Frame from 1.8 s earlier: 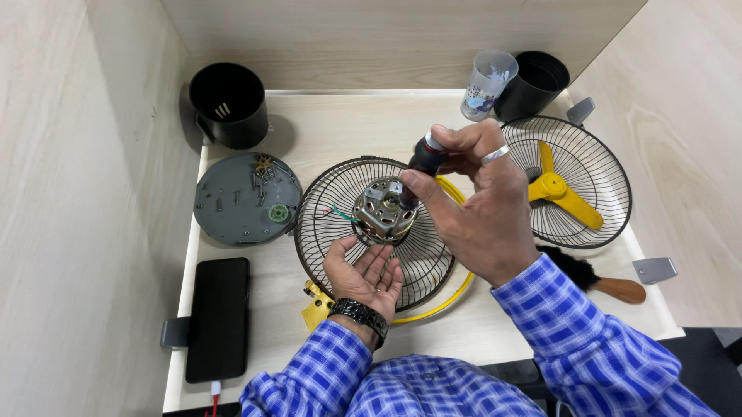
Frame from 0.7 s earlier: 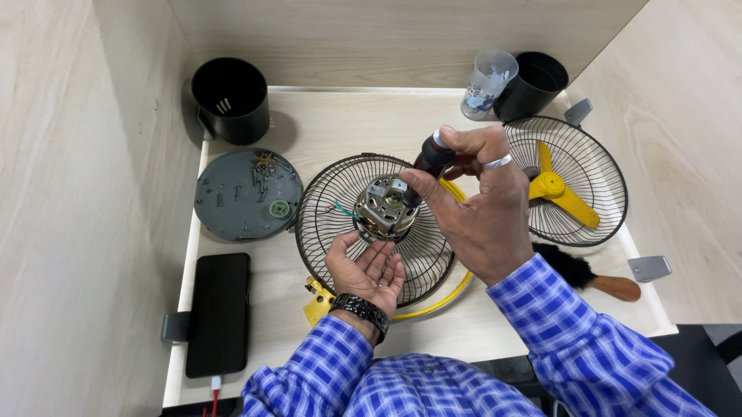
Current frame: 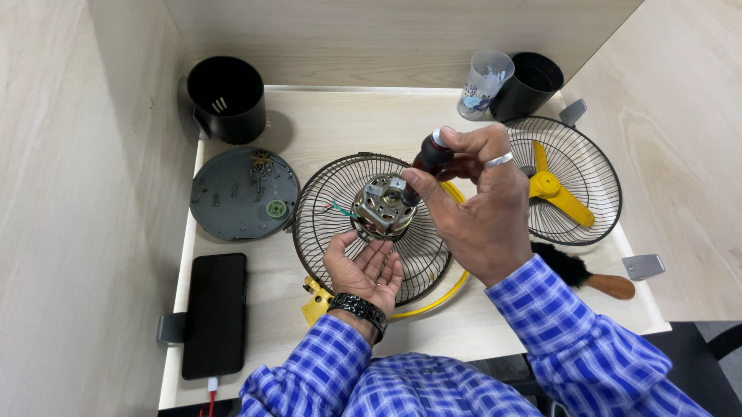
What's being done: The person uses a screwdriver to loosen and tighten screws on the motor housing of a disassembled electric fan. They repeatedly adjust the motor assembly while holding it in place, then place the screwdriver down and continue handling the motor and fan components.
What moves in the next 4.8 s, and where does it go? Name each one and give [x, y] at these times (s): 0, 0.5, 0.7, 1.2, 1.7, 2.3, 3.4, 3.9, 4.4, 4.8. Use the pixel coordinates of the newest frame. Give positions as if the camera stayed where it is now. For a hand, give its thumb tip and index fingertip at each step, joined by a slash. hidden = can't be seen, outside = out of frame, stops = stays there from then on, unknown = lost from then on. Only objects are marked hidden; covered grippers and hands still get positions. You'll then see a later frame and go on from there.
left hand: [350, 229]/[380, 239] [349, 230]/[379, 239] [349, 231]/[378, 239] [348, 229]/[379, 238] [349, 231]/[379, 240] [353, 240]/[380, 235] [380, 266]/[371, 237] [404, 305]/[372, 238] [394, 291]/[375, 237] [385, 272]/[378, 236]

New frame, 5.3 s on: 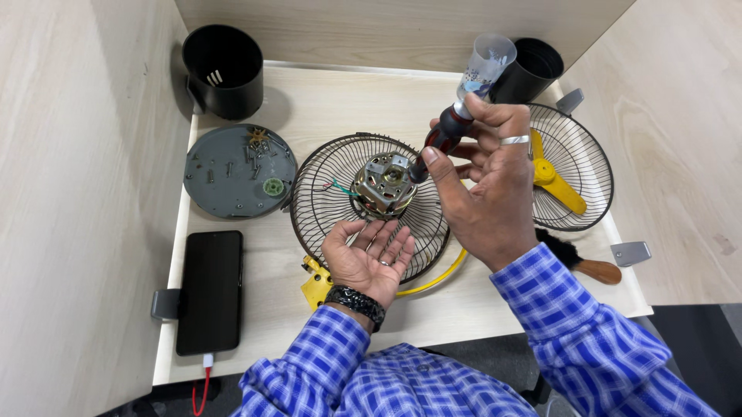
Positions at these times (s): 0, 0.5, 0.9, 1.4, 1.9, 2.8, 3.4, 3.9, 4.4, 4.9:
black and red screwdriver: [441, 139] [435, 137] [436, 139] [437, 137] [439, 136] [425, 135] [444, 131] [447, 128] stops
left hand: [358, 222]/[382, 217] [360, 204]/[391, 215] [384, 222]/[387, 224] [390, 220]/[397, 226] [385, 221]/[389, 223] [376, 213]/[387, 220] stops
right hand: [427, 153]/[466, 105] [421, 151]/[458, 103] [422, 153]/[460, 104] [423, 153]/[462, 106] [424, 155]/[462, 106] [404, 139]/[441, 109] [422, 133]/[464, 104] [430, 138]/[469, 104] [432, 144]/[469, 109] [437, 143]/[470, 103]

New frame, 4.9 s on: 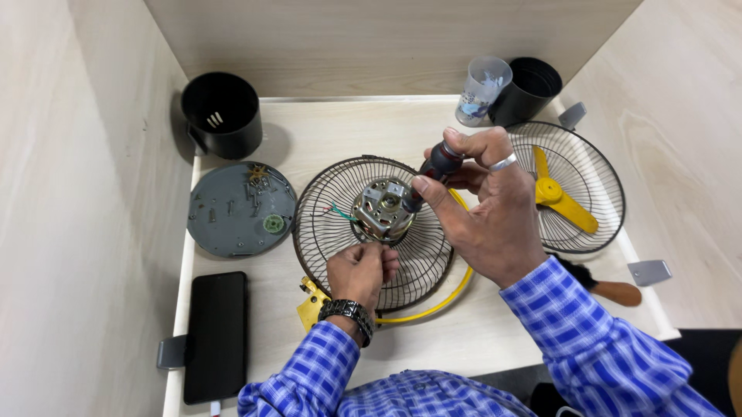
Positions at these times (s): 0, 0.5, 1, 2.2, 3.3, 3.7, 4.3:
black and red screwdriver: [432, 170] [430, 170] [423, 172] [430, 182] [441, 187] [441, 189] [432, 186]
right hand: [420, 182]/[447, 144] [417, 184]/[442, 144] [417, 192]/[437, 150] [414, 191]/[449, 162] [426, 201]/[466, 169] [423, 201]/[464, 169] [416, 198]/[449, 164]

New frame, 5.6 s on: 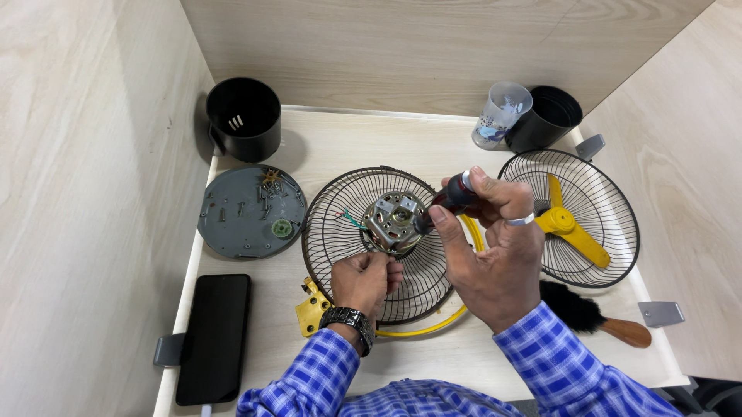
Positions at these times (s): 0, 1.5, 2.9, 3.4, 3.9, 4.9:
black and red screwdriver: [448, 202] [544, 265] [529, 312] [534, 313] [536, 324] [467, 238]
fan motor assembly with wire guard and yellow bracket: [387, 239] [396, 242] [396, 246] [397, 249] [401, 251] [387, 233]
left hand: [383, 253]/[393, 260] [392, 253]/[390, 255] [304, 245]/[305, 244] [309, 260]/[312, 258] [321, 275]/[321, 266] [366, 220]/[364, 210]
right hand: [432, 214]/[470, 182] [570, 227]/[588, 219] [493, 268]/[493, 257] [499, 268]/[496, 258] [501, 281]/[500, 271] [424, 215]/[430, 211]

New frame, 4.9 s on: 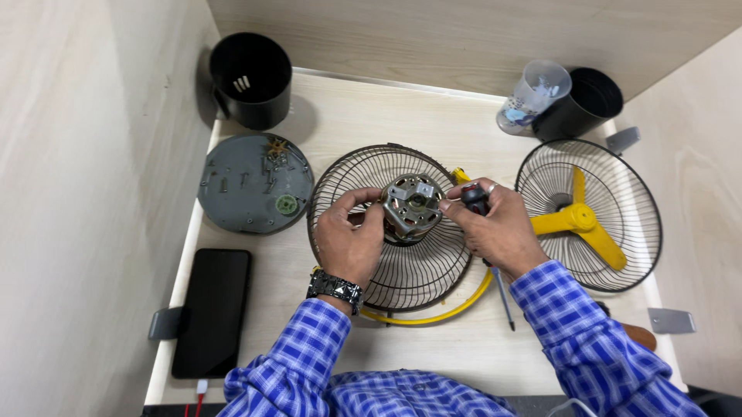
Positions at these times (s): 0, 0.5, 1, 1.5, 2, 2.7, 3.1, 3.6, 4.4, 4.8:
black and red screwdriver: [487, 237] [473, 211] [491, 253] [569, 151] [533, 158] [510, 159] stops
left hand: [379, 207]/[378, 195] [433, 225]/[406, 175] [425, 215]/[410, 175] [428, 224]/[408, 178] [429, 226]/[408, 179] [428, 226]/[408, 178] [427, 226]/[406, 180] [427, 227]/[407, 175] [428, 229]/[407, 183] [431, 232]/[403, 189]
right hand: [443, 207]/[450, 203] [443, 211]/[448, 209] [460, 202]/[463, 204] [555, 128]/[652, 98] [510, 144]/[593, 115] [494, 160]/[565, 125] [505, 159]/[567, 124] [506, 150]/[575, 114] [501, 134]/[569, 107] [507, 140]/[574, 106]

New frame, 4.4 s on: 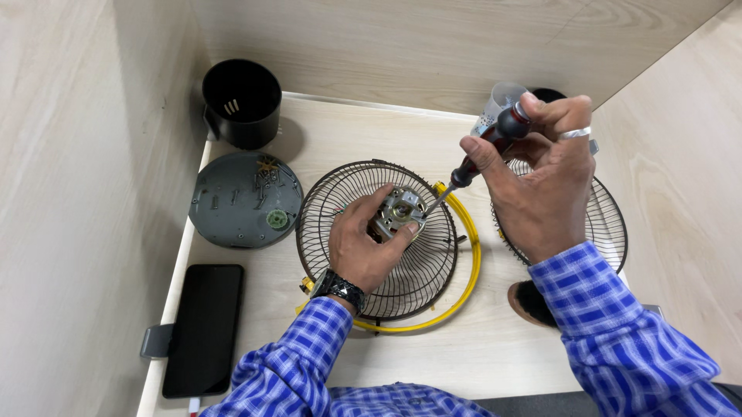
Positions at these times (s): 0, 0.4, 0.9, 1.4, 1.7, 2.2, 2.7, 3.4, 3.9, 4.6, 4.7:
right hand: [472, 135]/[525, 109] [477, 140]/[529, 109] [477, 137]/[523, 107] [469, 153]/[508, 112] [454, 140]/[507, 116] [460, 135]/[507, 106] [461, 146]/[516, 122] [477, 151]/[523, 123] [459, 152]/[510, 124] [473, 139]/[529, 115] [474, 146]/[528, 111]

